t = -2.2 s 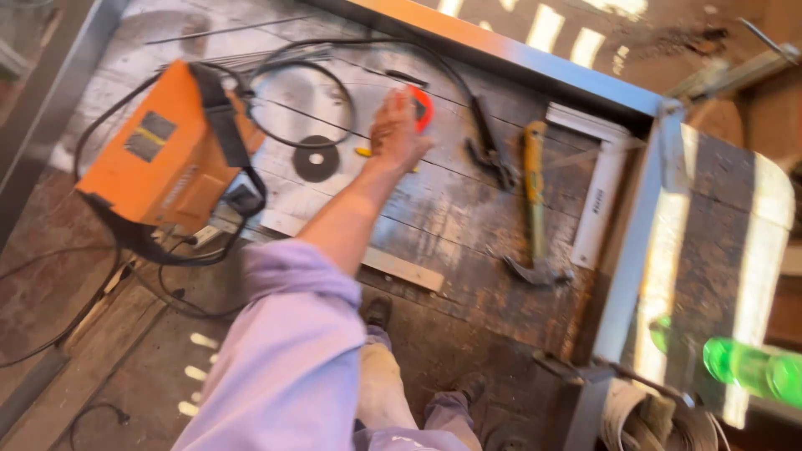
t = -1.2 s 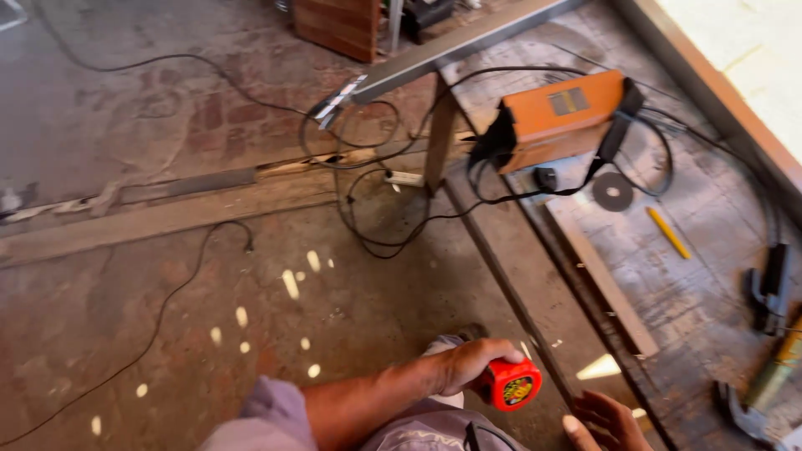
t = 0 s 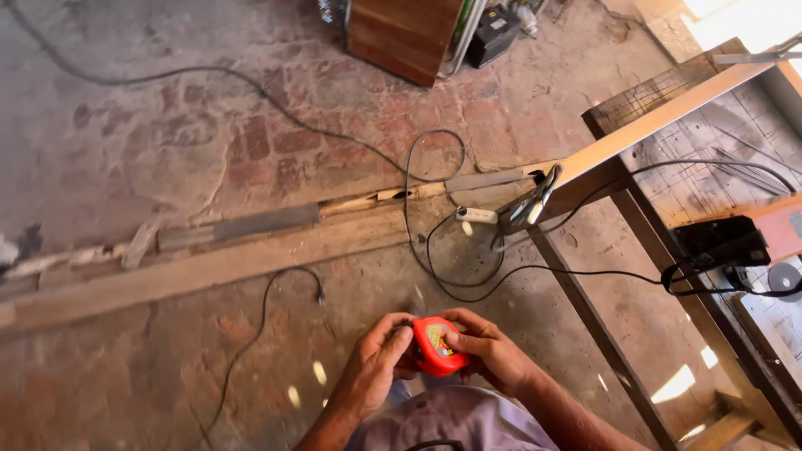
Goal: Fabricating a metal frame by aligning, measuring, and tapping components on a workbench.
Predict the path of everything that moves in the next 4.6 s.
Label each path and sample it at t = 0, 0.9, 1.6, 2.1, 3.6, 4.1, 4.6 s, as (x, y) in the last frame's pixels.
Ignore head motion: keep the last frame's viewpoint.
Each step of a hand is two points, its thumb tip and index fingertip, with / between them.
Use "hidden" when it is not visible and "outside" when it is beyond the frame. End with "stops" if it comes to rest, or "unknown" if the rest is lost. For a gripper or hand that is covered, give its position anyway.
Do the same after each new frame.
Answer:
red tape measure: (439, 346) (491, 26) outside outside outside outside outside
left hand: (407, 328)/(419, 323) outside outside outside outside outside (761, 26)/(748, 23)
right hand: (446, 337)/(434, 325) (478, 20)/(484, 33) outside outside outside unknown

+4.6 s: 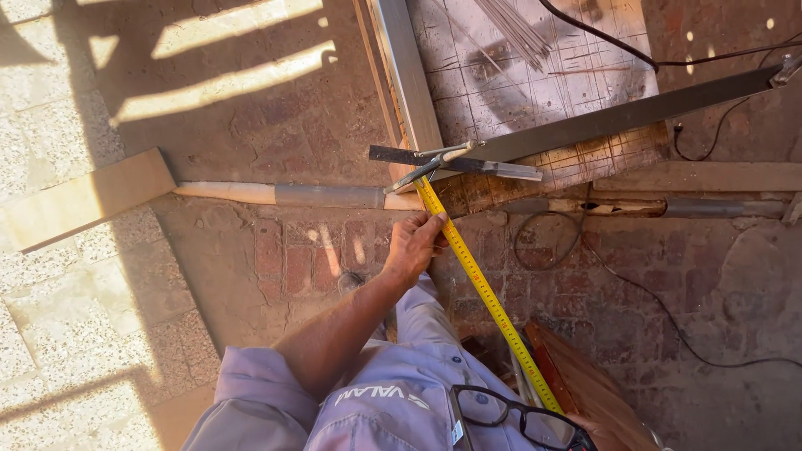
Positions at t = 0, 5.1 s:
left hand: (446, 215)/(451, 227) outside

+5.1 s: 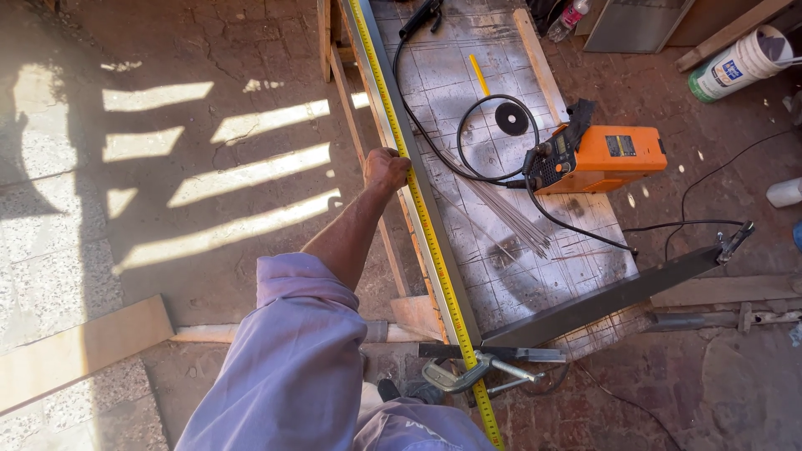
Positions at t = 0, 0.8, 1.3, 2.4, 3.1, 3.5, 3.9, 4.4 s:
left hand: (408, 163)/(408, 159) (426, 219)/(425, 220) (429, 224)/(425, 225) (426, 224)/(420, 225) (317, 343)/(323, 339) (314, 385)/(320, 375) (323, 388)/(322, 388) (330, 373)/(328, 374)

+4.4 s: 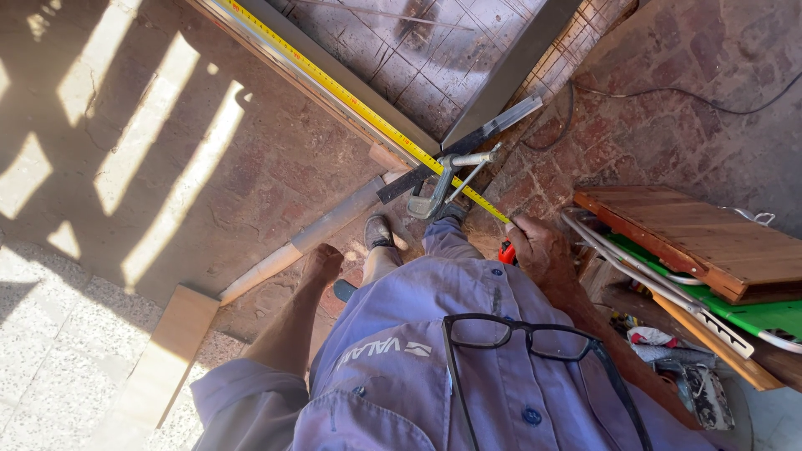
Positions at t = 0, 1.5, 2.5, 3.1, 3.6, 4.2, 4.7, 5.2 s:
red tape measure: (509, 253) (548, 270) (583, 304) (615, 245) (718, 164) outside outside outside
left hand: (342, 259)/(342, 260) (215, 33)/(237, 39) (254, 167)/(287, 184) unknown
right hand: (510, 225)/(508, 230) (529, 241)/(526, 246) (538, 265)/(541, 289) (591, 208)/(585, 230) (711, 125)/(693, 147) outside outside outside

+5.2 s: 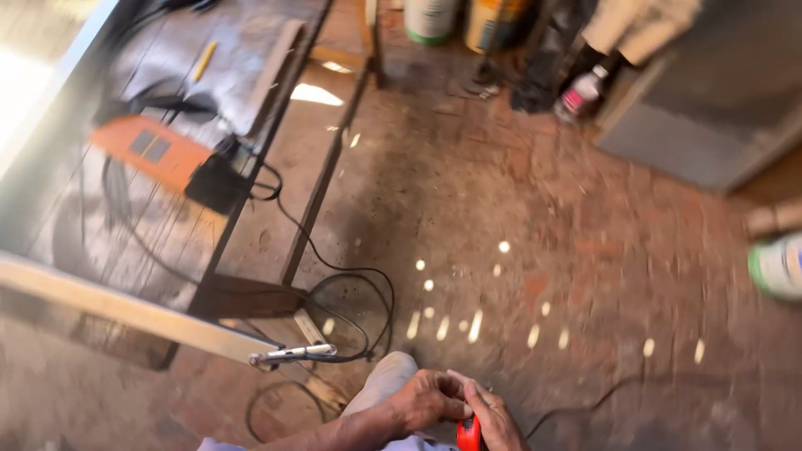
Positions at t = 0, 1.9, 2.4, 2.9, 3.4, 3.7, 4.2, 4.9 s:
red tape measure: (469, 433) outside outside outside outside stops
left hand: (468, 413)/(471, 406) (316, 128)/(324, 134) (283, 173)/(291, 181) (291, 152)/(295, 160) (381, 86)/(387, 90) (392, 64)/(400, 72) (393, 50)/(400, 62) outside
right hand: (469, 383)/(447, 375) (385, 0)/(395, 2) unknown

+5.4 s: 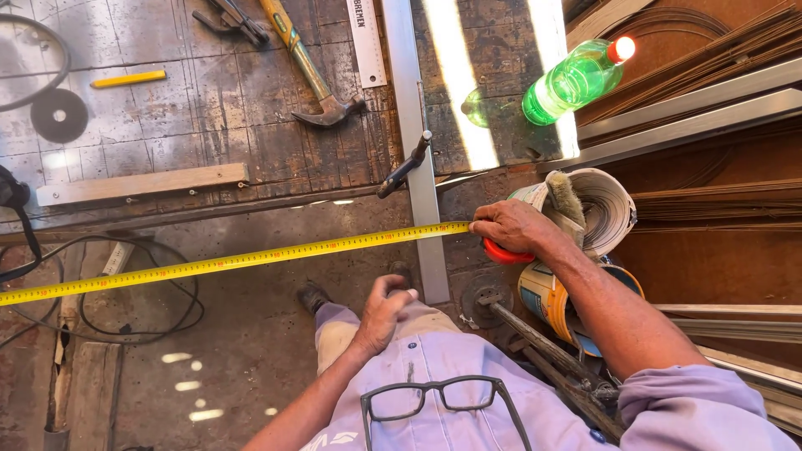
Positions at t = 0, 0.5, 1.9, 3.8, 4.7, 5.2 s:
red tape measure: (506, 251) (506, 251) (409, 323) (252, 119) stops
silver metal try square: (363, 30) (363, 30) (363, 30) (363, 30) outside hidden
left hand: (420, 293)/(411, 281) (414, 297)/(408, 291) (110, 332)/(137, 315) (211, 371)/(218, 375) (183, 304)/(192, 308) (12, 323)/(47, 317)
right hand: (471, 226)/(475, 234) (470, 227)/(474, 234) (391, 300)/(406, 307) (250, 130)/(260, 103) (339, 37)/(368, 4) unknown

